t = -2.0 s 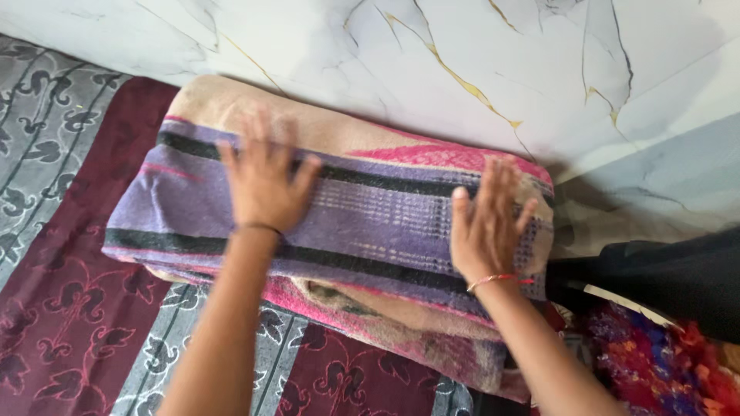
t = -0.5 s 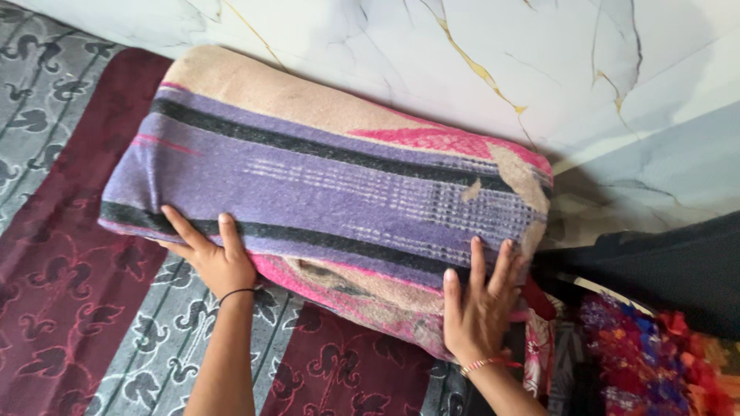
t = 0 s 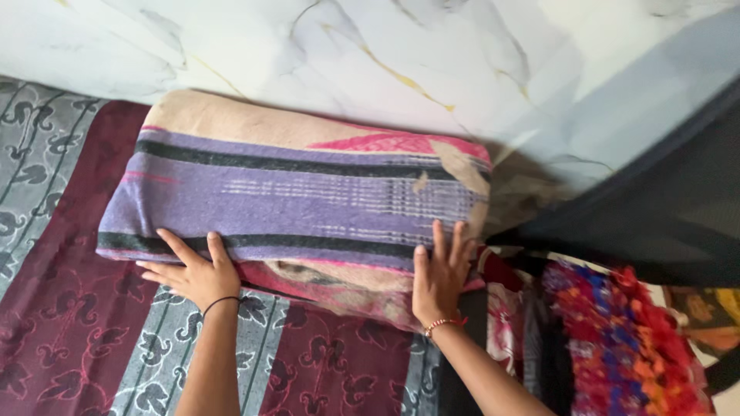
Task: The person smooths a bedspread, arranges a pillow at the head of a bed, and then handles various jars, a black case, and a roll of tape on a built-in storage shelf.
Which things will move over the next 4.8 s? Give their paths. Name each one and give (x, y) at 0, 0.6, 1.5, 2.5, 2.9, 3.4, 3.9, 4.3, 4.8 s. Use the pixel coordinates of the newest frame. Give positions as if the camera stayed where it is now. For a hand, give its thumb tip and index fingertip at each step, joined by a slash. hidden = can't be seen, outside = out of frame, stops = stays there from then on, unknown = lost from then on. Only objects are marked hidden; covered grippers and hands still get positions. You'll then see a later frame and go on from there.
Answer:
stack of folded clothes with multicolored ruffled mat: (607, 343) (607, 343) (621, 391) (641, 405) outside outside outside (380, 413) (426, 394)
left hand: (215, 234)/(158, 229) (479, 300)/(435, 274) (550, 341)/(454, 331) (549, 354)/(509, 334) (559, 348)/(503, 335) (335, 391)/(334, 389) (265, 363)/(259, 377) (281, 351)/(263, 361) (505, 237)/(498, 213)
right hand: (421, 250)/(439, 222) (567, 330)/(576, 308) (638, 319)/(606, 314) (631, 326)/(605, 308) (679, 295)/(639, 274) (553, 398)/(505, 327) (405, 367)/(408, 322) (408, 355)/(417, 321) (558, 223)/(572, 202)

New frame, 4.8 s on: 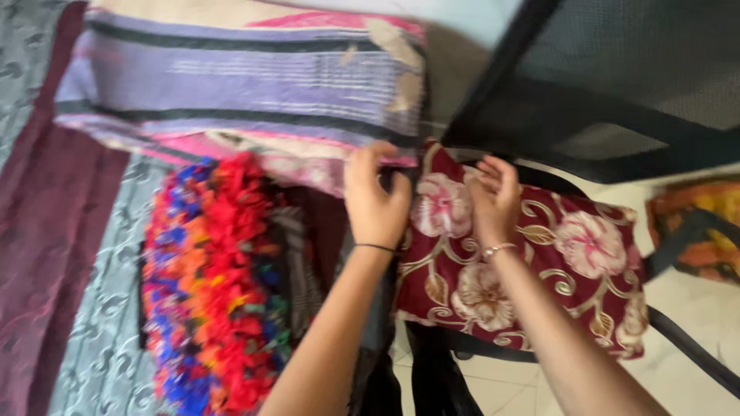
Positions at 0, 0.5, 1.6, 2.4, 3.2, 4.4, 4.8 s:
maroon floral pillow: (526, 260) (476, 239) (486, 281) (374, 201) (239, 112) (226, 76) (239, 75)
left hand: (397, 177)/(390, 153) (389, 228)/(347, 215) (425, 250)/(404, 260) (191, 118)/(207, 144) (83, 25)/(64, 44) (42, 60)/(67, 81) (51, 60)/(92, 98)
right hand: (469, 177)/(487, 159) (580, 245)/(604, 254) (622, 277)/(597, 282) (586, 178)/(546, 181) (382, 82)/(385, 91) (305, 23)/outside (333, 22)/outside

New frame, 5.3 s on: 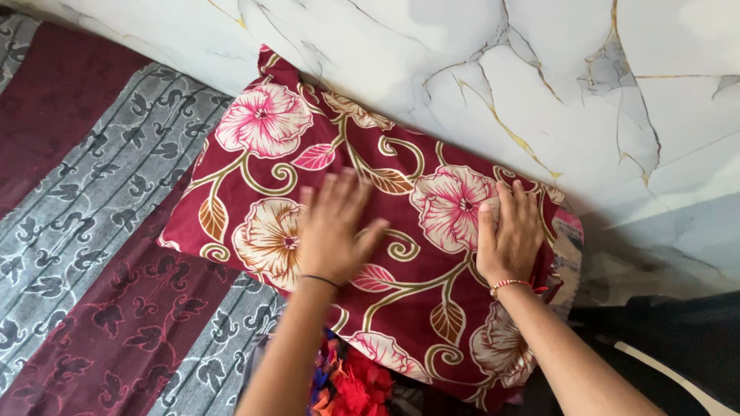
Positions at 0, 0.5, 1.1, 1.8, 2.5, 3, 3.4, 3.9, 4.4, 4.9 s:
stack of folded clothes with multicolored ruffled mat: (347, 384) (347, 384) (347, 384) (347, 384) outside outside outside outside outside outside
left hand: (386, 222)/(366, 178) (226, 181)/(190, 167) (424, 288)/(402, 238) (427, 384)/(364, 333) outside outside outside outside outside outside
right hand: (484, 205)/(504, 181) (485, 209)/(504, 183) (476, 239)/(492, 199) (465, 359)/(461, 352) (410, 400)/(405, 382) (415, 390)/(391, 401) outside outside outside/(601, 403) outside

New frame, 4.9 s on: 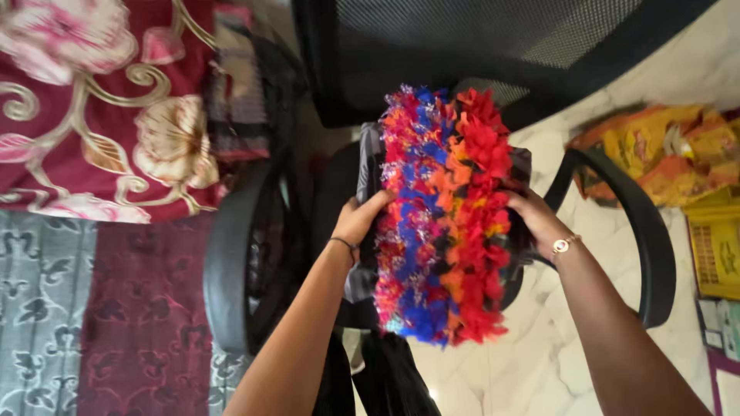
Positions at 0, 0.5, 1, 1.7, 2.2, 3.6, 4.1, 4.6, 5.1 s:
stack of folded clothes with multicolored ruffled mat: (442, 217) (426, 181) (437, 249) stops
left hand: (389, 195)/(381, 200) (382, 175)/(370, 181) (413, 162)/(393, 131) (449, 183)/(442, 149) (439, 233)/(431, 199) (266, 297)/(289, 284) (276, 305)/(276, 275) (291, 327)/(293, 286) (257, 297)/(221, 257)
right hand: (499, 196)/(490, 187) (472, 162)/(466, 157) (456, 156)/(467, 125) (449, 179)/(456, 146) (443, 219)/(451, 185) (221, 309)/(239, 298) (210, 297)/(228, 289) (190, 284)/(208, 281) (199, 292)/(216, 281)

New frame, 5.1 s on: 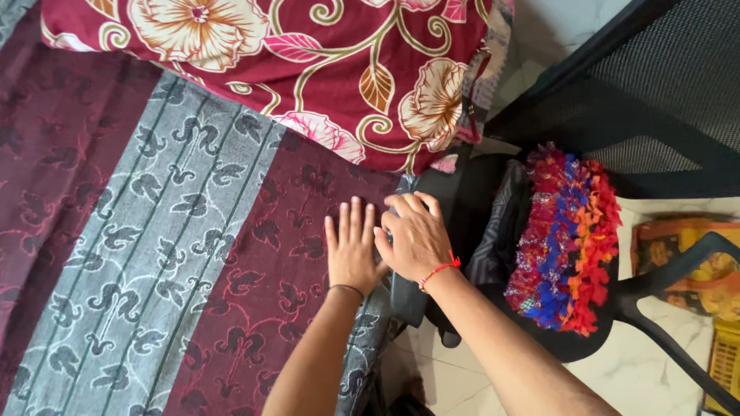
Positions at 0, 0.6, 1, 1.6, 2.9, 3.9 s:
left hand: (390, 249)/(370, 207) (383, 246)/(380, 225) (450, 267)/(437, 241) outside outside outside
right hand: (378, 230)/(388, 225) (380, 262)/(399, 218) (438, 303)/(452, 261) outside outside outside

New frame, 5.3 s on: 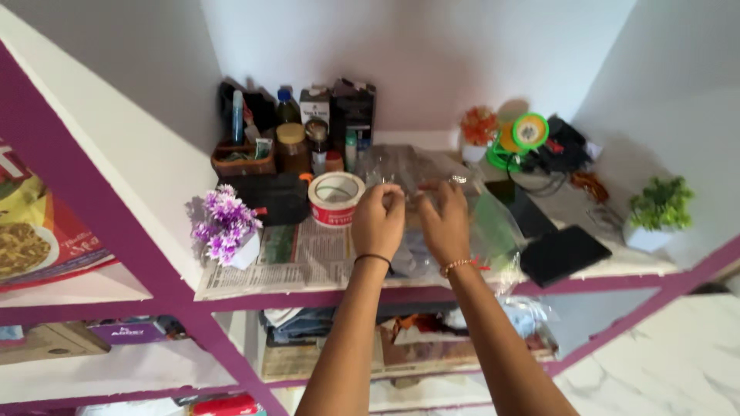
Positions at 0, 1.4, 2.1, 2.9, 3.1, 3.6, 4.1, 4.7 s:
black case: (268, 196) (268, 196) (268, 196) (268, 196) (276, 188) (279, 190) (314, 177) (335, 178)
left hand: (400, 193)/(397, 191) (397, 224)/(386, 237) (319, 226)/(298, 197) (306, 218)/(277, 180) (310, 221)/(274, 193) (317, 223)/(269, 195) (342, 200)/(330, 168) (361, 163)/(352, 151)
right hand: (421, 197)/(424, 188) (402, 217)/(401, 214) (342, 207)/(342, 188) (307, 192)/(307, 167) (303, 203)/(299, 162) (302, 206)/(304, 174) (340, 193)/(341, 154) (356, 196)/(359, 163)

